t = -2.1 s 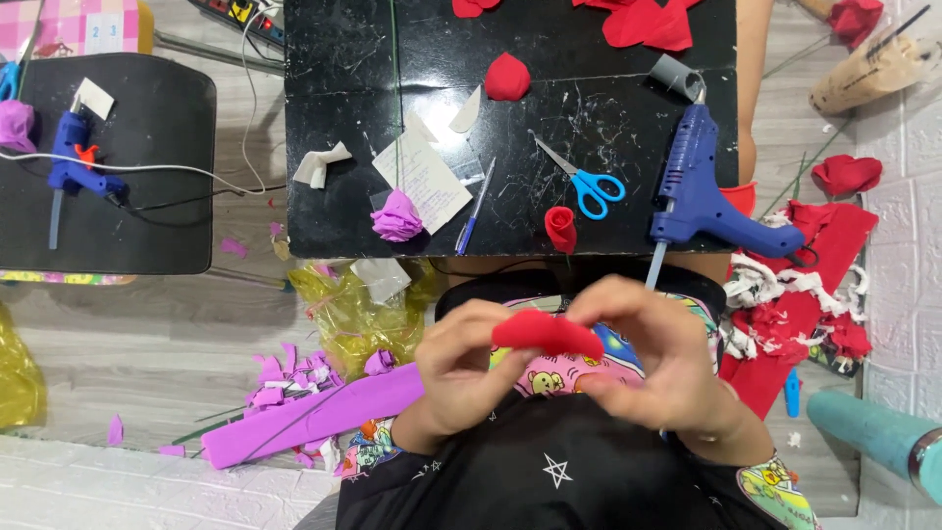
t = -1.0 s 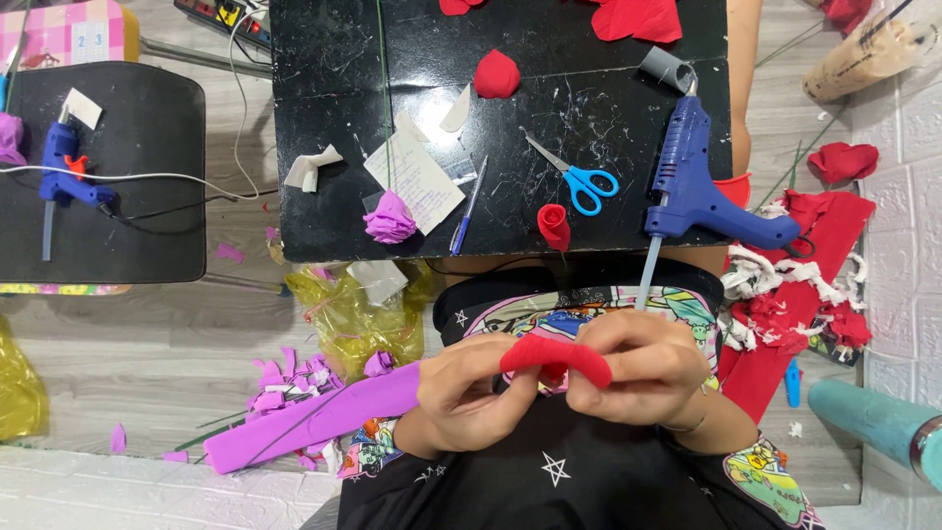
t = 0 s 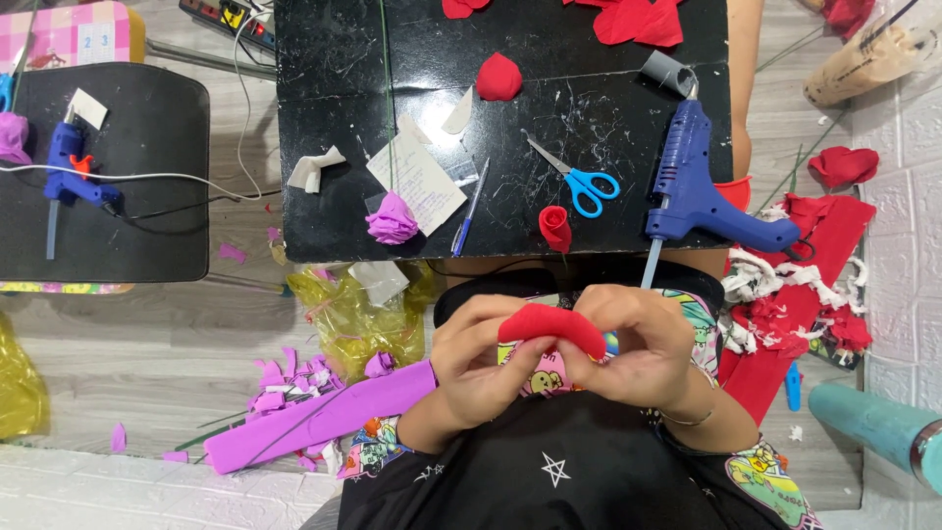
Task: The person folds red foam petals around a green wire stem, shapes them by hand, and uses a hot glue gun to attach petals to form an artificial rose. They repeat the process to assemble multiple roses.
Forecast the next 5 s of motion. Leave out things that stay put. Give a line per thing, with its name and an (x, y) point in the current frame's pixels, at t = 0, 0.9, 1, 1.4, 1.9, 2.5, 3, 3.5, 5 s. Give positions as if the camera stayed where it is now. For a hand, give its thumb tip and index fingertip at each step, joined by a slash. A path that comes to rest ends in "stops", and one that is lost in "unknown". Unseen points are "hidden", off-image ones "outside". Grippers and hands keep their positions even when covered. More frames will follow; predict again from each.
red rose petal: (552, 325) (555, 341) (556, 334) (554, 341) (566, 334) (580, 339) (569, 331) (555, 327) (432, 242)
red rosebud on green wire stem: (555, 227) (555, 227) (555, 227) (555, 227) (555, 227) (555, 227) (555, 227) (555, 227) (576, 202)
left hand: (550, 343)/(536, 319) (535, 343)/(535, 332) (546, 352)/(538, 331) (546, 344)/(546, 329) (547, 354)/(545, 335) (563, 343)/(563, 332) (558, 335)/(562, 341) (545, 335)/(547, 323) (425, 253)/(417, 234)
right hand: (554, 345)/(580, 339) (563, 346)/(582, 334) (561, 350)/(584, 334) (566, 361)/(592, 348) (573, 351)/(606, 340) (581, 361)/(618, 349) (574, 345)/(605, 338) (556, 344)/(585, 337) (568, 242)/(567, 235)

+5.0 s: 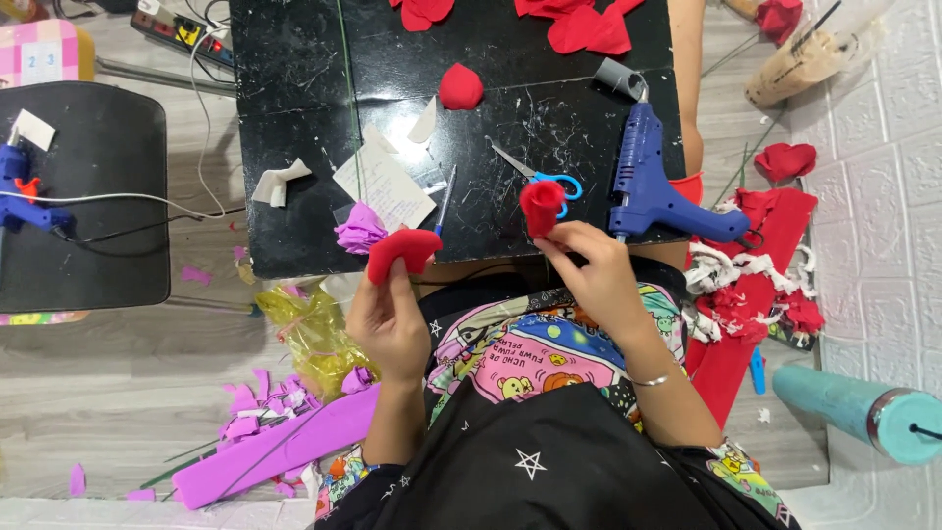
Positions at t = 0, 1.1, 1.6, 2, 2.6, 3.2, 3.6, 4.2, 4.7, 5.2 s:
red rose petal: (402, 249) (550, 319) (557, 333) (553, 337) (535, 385) (530, 388) (538, 383) (533, 371) (538, 410) (524, 400)
red rosebud on green wire stem: (542, 205) (603, 343) (596, 350) (591, 355) (572, 418) (560, 425) (572, 412) (563, 394) (559, 449) (528, 437)
left hand: (396, 260)/(387, 241) (507, 355)/(547, 299) (540, 354)/(549, 314) (551, 370)/(548, 320) (529, 420)/(552, 371) (499, 414)/(554, 379) (491, 402)/(570, 363) (547, 403)/(574, 355) (518, 437)/(567, 408) (532, 412)/(556, 395)
right hand: (536, 243)/(535, 236) (565, 336)/(566, 319) (563, 352)/(568, 333) (566, 360)/(569, 340) (546, 382)/(547, 361) (555, 365)/(564, 358) (559, 363)/(561, 360) (560, 373)/(557, 355) (569, 379)/(563, 368) (577, 421)/(562, 386)

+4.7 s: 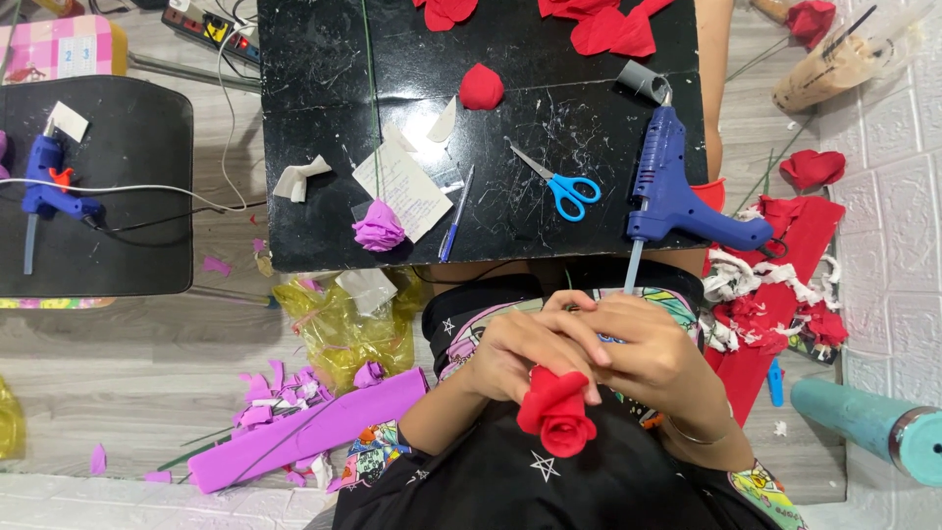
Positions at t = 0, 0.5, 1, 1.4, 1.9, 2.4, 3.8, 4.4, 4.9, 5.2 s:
red rose petal: (545, 393) (531, 380) (534, 374) (536, 380) (551, 333) (605, 300) (583, 308) (581, 332) (577, 369) (587, 353)
red rosebud on green wire stem: (564, 430) (533, 416) (532, 413) (544, 419) (577, 358) (650, 307) (626, 302) (625, 368) (610, 413) (619, 393)
left hand: (523, 416)/(573, 390) (538, 394)/(563, 379) (536, 390)/(560, 370) (534, 389)/(552, 356) (535, 360)/(535, 324) (585, 356)/(564, 333) (568, 340)/(568, 338) (585, 397)/(563, 352) (568, 422)/(574, 365) (573, 410)/(570, 350)
right hand: (577, 365)/(571, 355) (582, 400)/(568, 365) (567, 399)/(580, 376) (572, 409)/(575, 382) (575, 380)/(597, 329) (659, 369)/(650, 281) (664, 363)/(618, 266) (590, 395)/(625, 328) (590, 413)/(620, 368) (594, 399)/(623, 350)

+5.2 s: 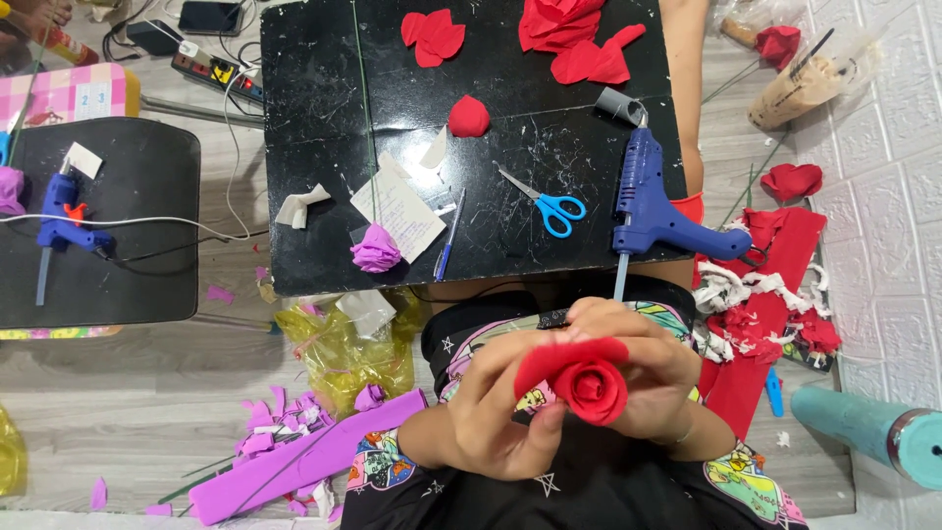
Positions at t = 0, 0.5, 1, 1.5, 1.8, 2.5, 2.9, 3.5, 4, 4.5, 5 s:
red rose petal: (565, 356) (562, 340) (503, 265) (480, 255) (492, 290) (518, 340) (514, 346) (525, 338) (519, 346) (526, 340) (536, 338)
red rosebud on green wire stem: (592, 390) (574, 366) (564, 284) (411, 265) stops
blue-handled scissors: (542, 202) (542, 202) (542, 202) (542, 202) (537, 202) (567, 217) (569, 336) (587, 326) (565, 330) (595, 310) (591, 329)
left hand: (553, 409)/(548, 353) (544, 387)/(541, 326) (483, 290)/(487, 260) (482, 267)/(471, 237) (498, 297)/(494, 277) (497, 343)/(515, 324) (503, 346)/(517, 322) (509, 339)/(524, 322) (506, 342)/(525, 322) (516, 339)/(533, 328) (521, 346)/(534, 324)
right hand: (576, 401)/(600, 353) (568, 377)/(594, 337) (547, 305)/(576, 261) (580, 224)/(567, 187) (542, 210)/(551, 197) (576, 213)/(542, 211) (539, 359)/(533, 344) (544, 345)/(517, 320) (541, 339)/(515, 346) (560, 317)/(525, 320) (561, 339)/(534, 341)

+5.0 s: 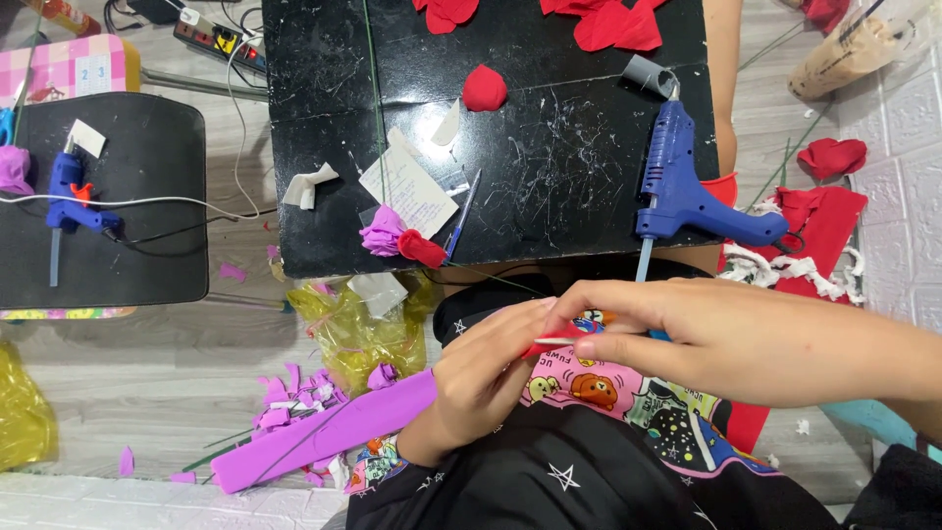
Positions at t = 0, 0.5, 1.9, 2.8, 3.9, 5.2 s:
red rose petal: (553, 337) (557, 323) (576, 367) (578, 359) (572, 345) (547, 348)
blue-handled scissors: (618, 339) (640, 316) (597, 373) (651, 345) (644, 337) (645, 348)
left hand: (536, 345)/(551, 323) (550, 336)/(561, 316) (564, 391)/(577, 369) (562, 372)/(584, 352) (559, 362)/(579, 342) (543, 348)/(552, 342)
right hand: (581, 341)/(551, 339) (624, 329)/(589, 296) (585, 375)/(591, 377) (602, 351)/(582, 354) (601, 336)/(569, 346) (602, 345)/(559, 346)

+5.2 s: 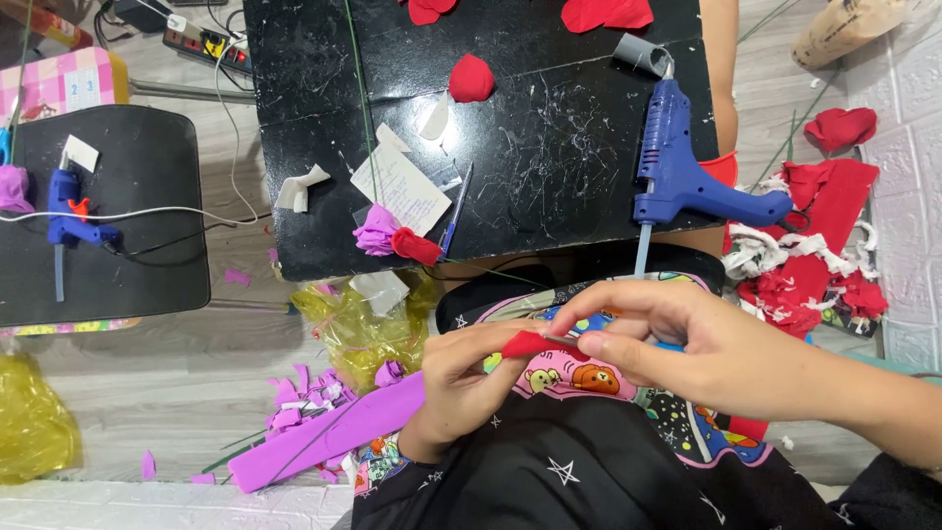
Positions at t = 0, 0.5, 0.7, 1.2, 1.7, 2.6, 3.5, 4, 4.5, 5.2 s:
blue-handled scissors: (626, 344) (624, 346) (626, 343) (625, 353) (653, 309) (680, 336) (655, 372) (643, 403) (631, 387) (550, 204)
left hand: (532, 344)/(541, 338) (530, 344)/(540, 334) (529, 341)/(538, 330) (529, 349)/(537, 339) (527, 347)/(546, 336) (533, 352)/(533, 346) (526, 343)/(523, 339) (519, 346)/(518, 339) (522, 345)/(527, 339) (527, 355)/(536, 343)
right hand: (589, 340)/(548, 342) (581, 346)/(542, 340) (581, 352)/(549, 331) (579, 358)/(530, 323) (605, 315)/(569, 281) (618, 331)/(575, 291) (607, 356)/(573, 333) (597, 366)/(535, 327) (593, 352)/(547, 338) (548, 209)/(550, 200)

